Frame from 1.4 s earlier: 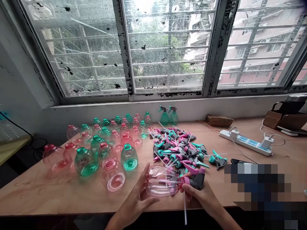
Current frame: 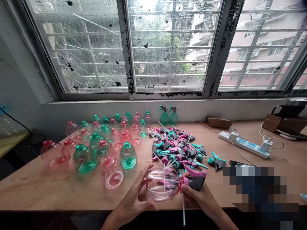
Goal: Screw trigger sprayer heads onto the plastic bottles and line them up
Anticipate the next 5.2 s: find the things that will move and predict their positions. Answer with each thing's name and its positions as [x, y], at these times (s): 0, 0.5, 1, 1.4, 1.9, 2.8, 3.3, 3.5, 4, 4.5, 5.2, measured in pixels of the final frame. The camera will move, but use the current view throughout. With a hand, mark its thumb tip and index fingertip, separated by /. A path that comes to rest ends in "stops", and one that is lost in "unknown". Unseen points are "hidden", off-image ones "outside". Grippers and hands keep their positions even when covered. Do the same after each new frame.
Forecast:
left hand: [157, 207]/[151, 165] [158, 211]/[149, 165] [151, 214]/[149, 169] [152, 203]/[151, 167] [151, 207]/[150, 167] [152, 205]/[150, 166] [151, 208]/[151, 169] [150, 200]/[151, 168] [149, 203]/[149, 168] [148, 204]/[150, 168] [151, 207]/[151, 167]

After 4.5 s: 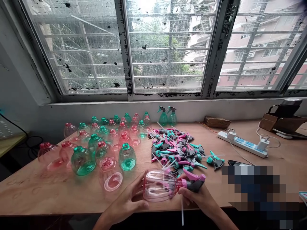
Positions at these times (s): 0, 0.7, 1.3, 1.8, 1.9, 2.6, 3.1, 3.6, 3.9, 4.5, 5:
left hand: [147, 205]/[149, 169] [150, 209]/[150, 168] [151, 208]/[151, 170] [153, 213]/[154, 173] [152, 206]/[153, 171] [150, 214]/[148, 170] [150, 210]/[148, 169] [150, 207]/[147, 168] stops

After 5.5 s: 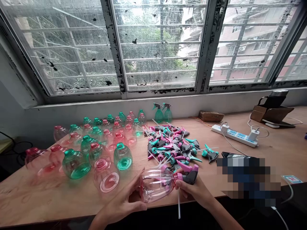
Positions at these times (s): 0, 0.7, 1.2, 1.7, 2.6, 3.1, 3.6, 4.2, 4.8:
right hand: [176, 180]/[175, 180] [176, 180]/[175, 178] [175, 178]/[175, 178] [176, 177]/[176, 177] [176, 181]/[177, 186] stops

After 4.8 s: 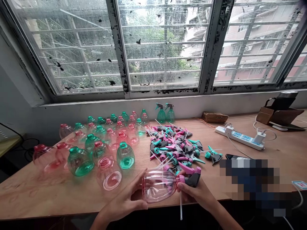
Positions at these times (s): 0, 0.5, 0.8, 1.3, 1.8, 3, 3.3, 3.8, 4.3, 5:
left hand: [146, 208]/[148, 170] [145, 204]/[147, 168] [147, 203]/[146, 166] [147, 202]/[147, 167] [147, 201]/[147, 167] [148, 205]/[147, 165] [147, 204]/[147, 168] [146, 205]/[148, 169] [144, 200]/[148, 168] [147, 201]/[146, 165]
right hand: [177, 182]/[178, 187] [177, 181]/[179, 186] [177, 181]/[179, 184] [177, 180]/[179, 179] [177, 181]/[179, 188] [177, 182]/[178, 187] [178, 184]/[178, 185] [179, 185]/[178, 189] [177, 185]/[177, 183] [177, 182]/[178, 181]

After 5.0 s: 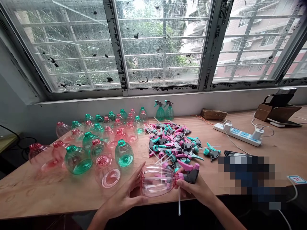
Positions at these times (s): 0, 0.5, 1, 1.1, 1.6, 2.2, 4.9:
pink translucent bottle: [157, 180] [157, 181] [160, 183] [162, 187] [158, 189] [159, 193] [177, 112]
pink and gray trigger sprayer head: [190, 175] [190, 175] [193, 174] [194, 172] [206, 196] [205, 203] [177, 103]
left hand: [146, 198]/[144, 163] [146, 198]/[144, 164] [148, 202]/[146, 166] [150, 201]/[150, 170] [141, 199]/[141, 162] [134, 203]/[146, 168] unknown
right hand: [176, 179]/[177, 178] [176, 180]/[176, 179] [178, 178]/[180, 180] [181, 176]/[183, 181] [180, 201]/[182, 189] [186, 207]/[183, 187] [177, 114]/[179, 112]

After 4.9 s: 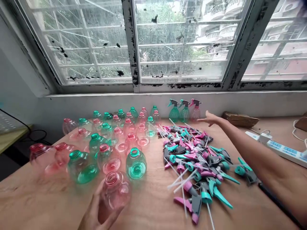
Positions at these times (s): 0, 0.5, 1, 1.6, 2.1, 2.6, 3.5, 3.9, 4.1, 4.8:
pink translucent bottle: hidden [159, 185] [159, 179] [169, 186] [171, 193] [162, 184] outside [203, 206] [197, 204] [189, 208]
pink and gray trigger sprayer head: hidden hidden hidden [200, 159] [261, 134] [276, 153] outside [260, 195] [250, 196] [247, 209]
right hand: [197, 116]/[199, 113] [214, 180]/[204, 170] [215, 173]/[205, 164] [197, 159]/[202, 157] [259, 138]/[265, 126] [273, 160]/[265, 141] outside [236, 204]/[230, 190] [232, 202]/[223, 191] [227, 212]/[217, 198]

